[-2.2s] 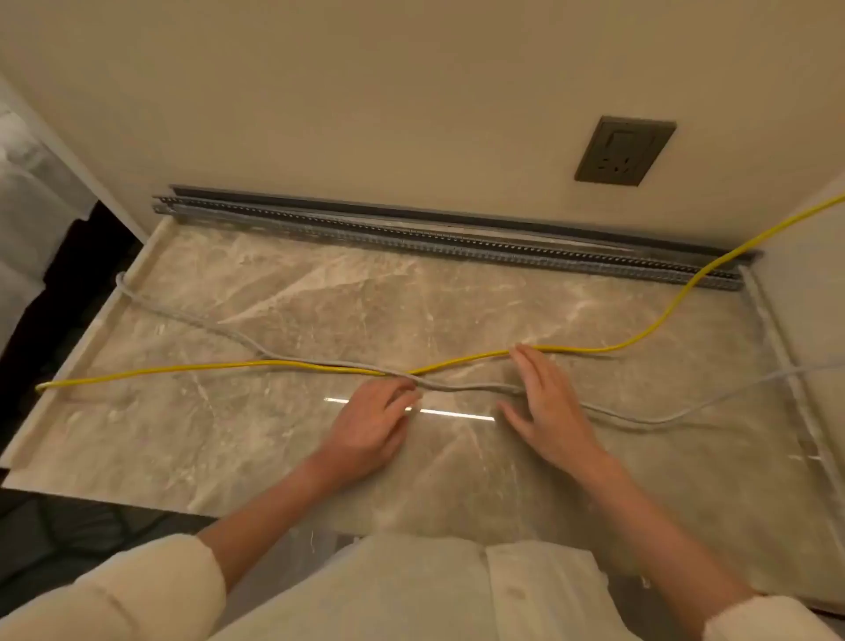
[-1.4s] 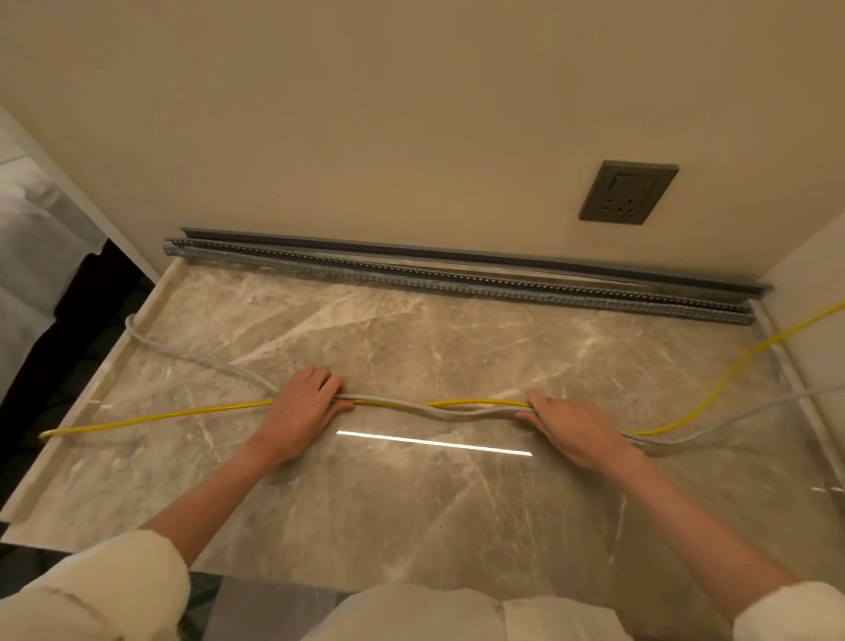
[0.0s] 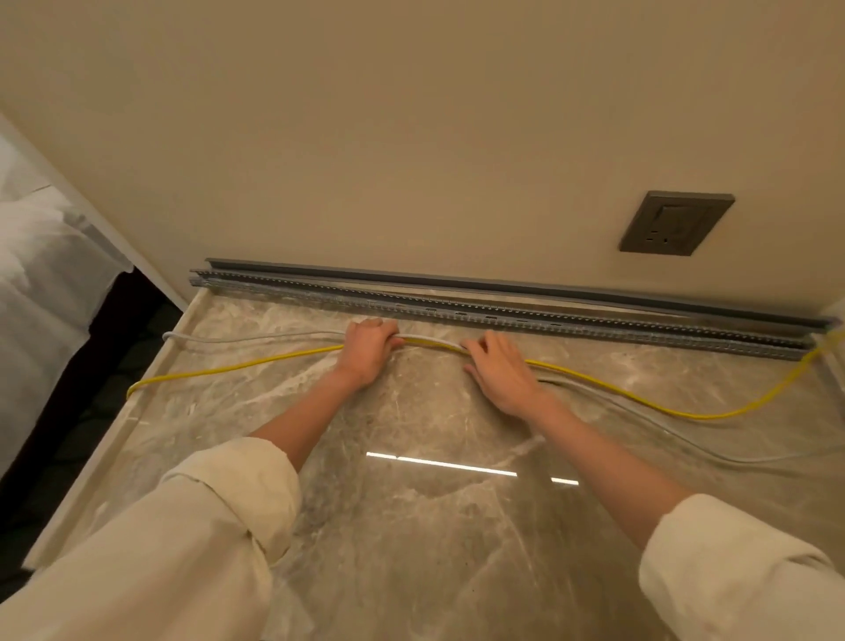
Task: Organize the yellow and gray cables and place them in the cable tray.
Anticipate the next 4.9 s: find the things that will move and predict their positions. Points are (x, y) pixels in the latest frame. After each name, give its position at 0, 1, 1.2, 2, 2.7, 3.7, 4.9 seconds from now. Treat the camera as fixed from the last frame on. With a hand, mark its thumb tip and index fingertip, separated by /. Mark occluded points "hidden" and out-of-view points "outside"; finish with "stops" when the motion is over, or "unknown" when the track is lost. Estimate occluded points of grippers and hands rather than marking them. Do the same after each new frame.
yellow cable: (433, 342) (399, 323) (409, 329) (583, 377) (626, 375) (646, 308) (631, 324)
gray cable: (436, 341) (392, 318) (389, 320) (589, 386) (632, 384) (651, 318) (653, 324)
left hand: (402, 335)/(393, 339) (235, 289)/(217, 293) (241, 284)/(247, 294) (556, 391)/(556, 362) (606, 380)/(598, 375) (628, 316)/(632, 311) (624, 318)/(617, 316)
right hand: (466, 362)/(465, 344) (455, 342)/(448, 331) (463, 342)/(449, 328) (643, 406)/(660, 400) (745, 401)/(750, 404) (786, 341)/(783, 346) (752, 334)/(764, 329)

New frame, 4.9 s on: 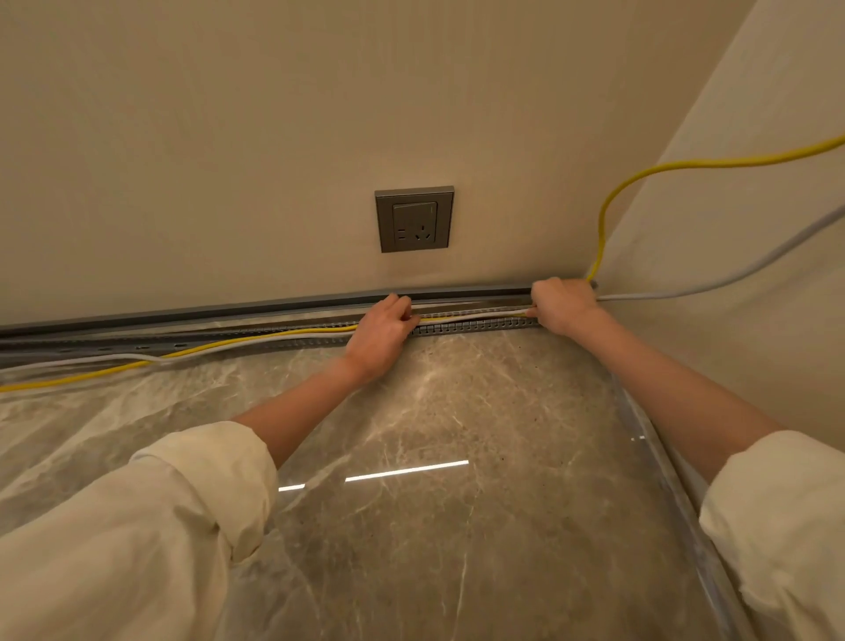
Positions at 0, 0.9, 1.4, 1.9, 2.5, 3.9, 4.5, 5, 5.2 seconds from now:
yellow cable: (422, 320) (442, 321) (457, 319) (403, 327) (383, 316) (405, 318) (236, 352) (234, 355) (338, 336)
gray cable: (442, 316) (448, 320) (463, 319) (403, 324) (364, 322) (386, 324) (262, 351) (227, 363) (367, 338)
slotted gray cable tray: (257, 337) (257, 337) (257, 337) (257, 337) (291, 332) (296, 325) (274, 337) (250, 335) (246, 339)
left hand: (413, 316)/(412, 313) (422, 328)/(416, 333) (430, 320)/(428, 321) (488, 325)/(489, 314) (463, 315)/(461, 301) (484, 315)/(487, 307) (432, 329)/(436, 312) (320, 341)/(314, 325) (313, 334)/(317, 330)
right hand: (529, 309)/(540, 301) (528, 334)/(541, 330) (549, 290)/(553, 292) (548, 298)/(553, 301) (565, 289)/(566, 292) (563, 333)/(569, 301) (546, 348)/(544, 302) (520, 350)/(539, 306) (459, 354)/(455, 307)

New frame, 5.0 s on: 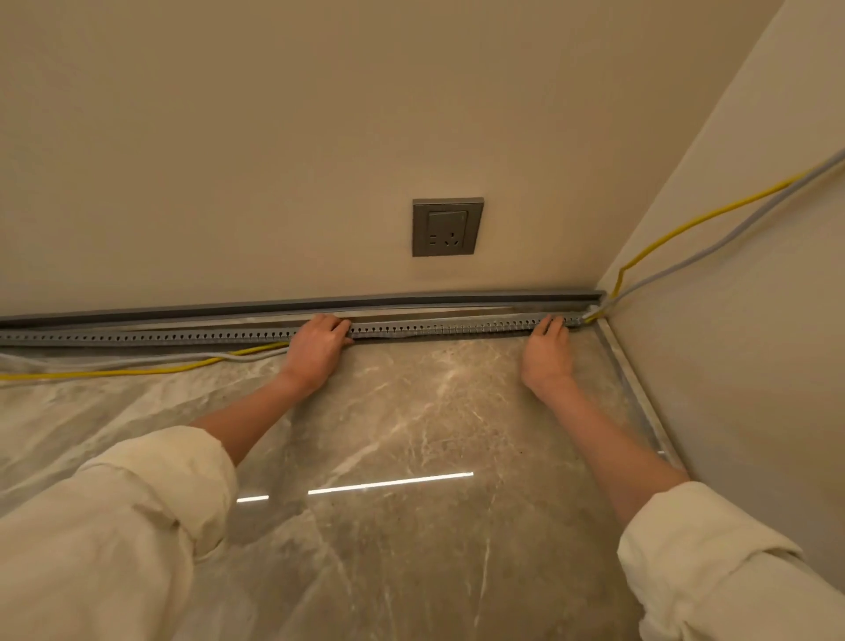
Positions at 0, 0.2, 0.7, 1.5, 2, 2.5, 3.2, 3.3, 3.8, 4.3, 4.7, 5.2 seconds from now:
yellow cable: (271, 348) (367, 335) (351, 334) (266, 336) (222, 339) (198, 343) (175, 343) (175, 342) (164, 341) (195, 342) stops
gray cable: (264, 355) (394, 337) (351, 338) (272, 339) (259, 337) (201, 342) (167, 340) (171, 340) (159, 338) (204, 339) stops
slotted gray cable tray: (277, 334) (256, 338) (237, 339) (183, 339) (160, 335) (136, 334) (99, 338) (101, 338) (88, 336) (51, 333) (23, 333) outside
left hand: (350, 338)/(344, 324) (344, 332)/(347, 329) (347, 333)/(349, 337) (187, 346)/(190, 329) (186, 338)/(192, 331) (179, 341)/(189, 339) (72, 354)/(75, 344) (71, 351)/(78, 342) (77, 344)/(82, 340) (86, 343)/(79, 339) (28, 355)/(23, 339) outside
right hand: (536, 353)/(555, 313) (480, 355)/(477, 312) (376, 359)/(366, 327) (374, 350)/(367, 325) (345, 328)/(357, 316) (209, 344)/(216, 340) (215, 345)/(212, 343) (214, 345)/(213, 342) (211, 348)/(201, 344) (113, 347)/(113, 336) (122, 351)/(124, 349) (121, 350)/(124, 349)

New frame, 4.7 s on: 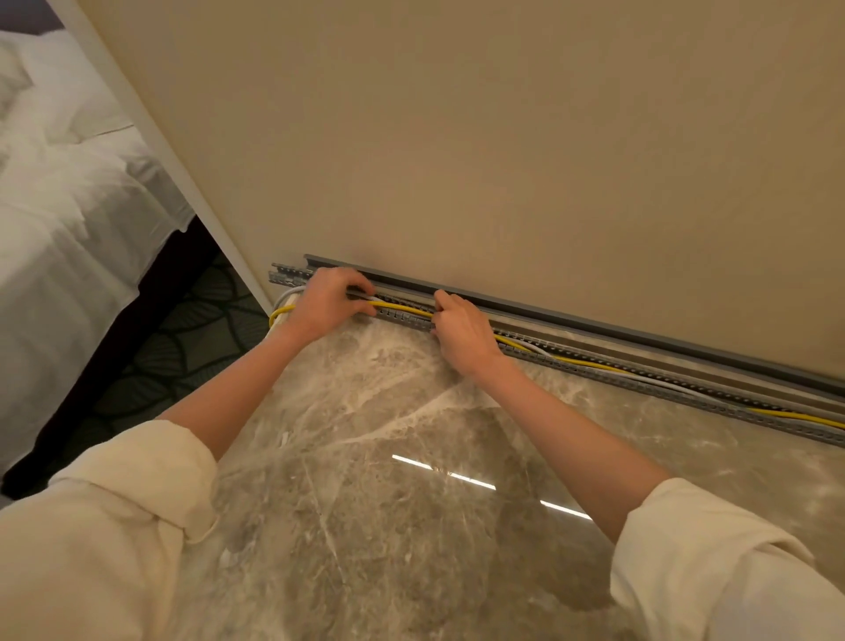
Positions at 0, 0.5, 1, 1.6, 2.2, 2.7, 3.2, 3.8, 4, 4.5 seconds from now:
yellow cable: (508, 342) (510, 343) (510, 350) (483, 342) (482, 344) (477, 342) (481, 344) (483, 344) (483, 344) (513, 356)
gray cable: (526, 345) (527, 346) (526, 351) (505, 345) (503, 347) (498, 345) (497, 347) (500, 346) (501, 345) (523, 350)
left hand: (373, 313)/(370, 296) (323, 292)/(334, 283) (314, 292)/(330, 283) (314, 294)/(323, 274) (278, 310)/(275, 306) (256, 288)/(257, 289) (246, 272)/(259, 274) (257, 281)/(256, 275) (259, 267)/(272, 266) (289, 299)/(297, 289)
right hand: (440, 331)/(441, 328) (440, 329)/(440, 328) (436, 334)/(427, 317) (397, 321)/(365, 288) (392, 314)/(361, 286) (388, 315)/(363, 293) (396, 320)/(361, 292) (395, 319)/(361, 295) (395, 319)/(362, 297) (419, 327)/(403, 293)

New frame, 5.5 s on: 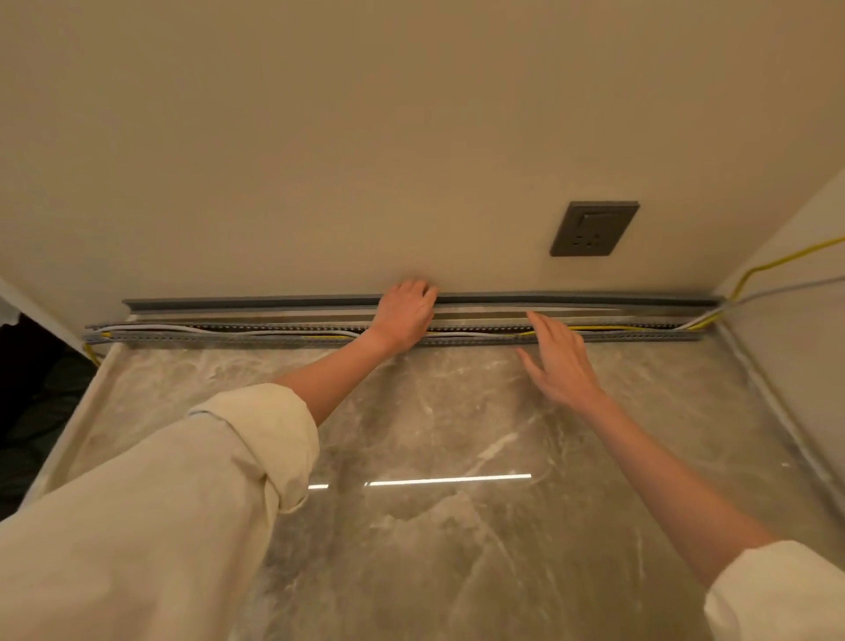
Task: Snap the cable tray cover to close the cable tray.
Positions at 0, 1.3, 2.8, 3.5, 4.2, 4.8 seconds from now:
yellow cable: (429, 336) (429, 336) (429, 336) (668, 325) (743, 278) (743, 273)
gray cable: (442, 334) (442, 334) (442, 334) (668, 328) (717, 301) (721, 295)
long gray tray cover: (416, 299) (436, 296) (435, 357) (471, 322) (488, 327) (486, 327)
left hand: (428, 309)/(428, 295) (376, 315)/(393, 297) (574, 359)/(569, 338) (559, 328)/(557, 311) (571, 334)/(567, 314) (577, 334)/(576, 314)
right hand: (519, 347)/(532, 310) (580, 299)/(579, 307) (670, 342)/(665, 341) (709, 315)/(703, 321) (704, 304)/(699, 329) (703, 308)/(699, 328)

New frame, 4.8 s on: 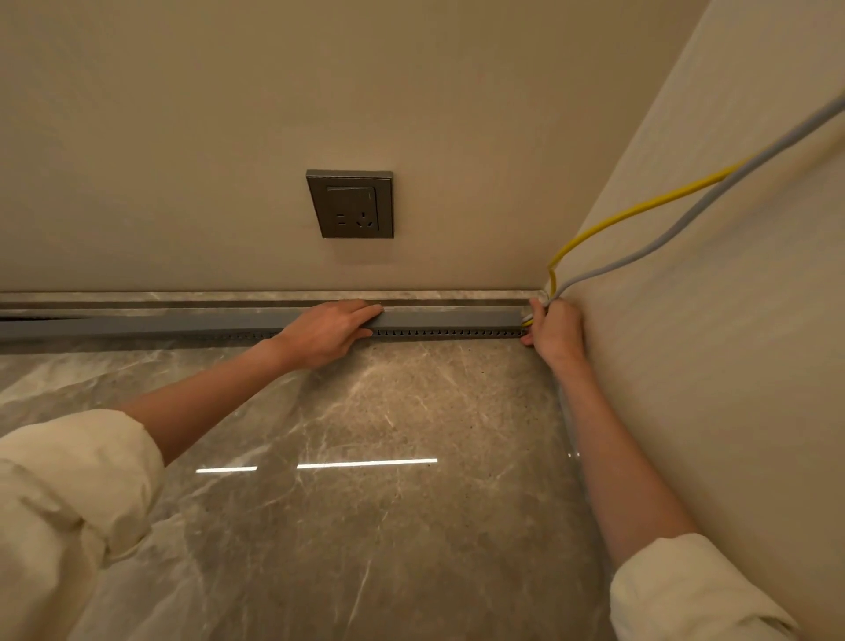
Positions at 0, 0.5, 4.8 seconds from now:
gray cable: (568, 284) (567, 285) (577, 320)
slotted gray cable tray: (231, 340) (231, 340) (241, 325)
long gray tray cover: (224, 322) (228, 325) (233, 307)
left hand: (369, 329)/(379, 305) (405, 334)/(399, 315) (450, 325)/(453, 303)
right hand: (532, 299)/(531, 322) (531, 299)/(530, 322) (534, 280)/(529, 302)

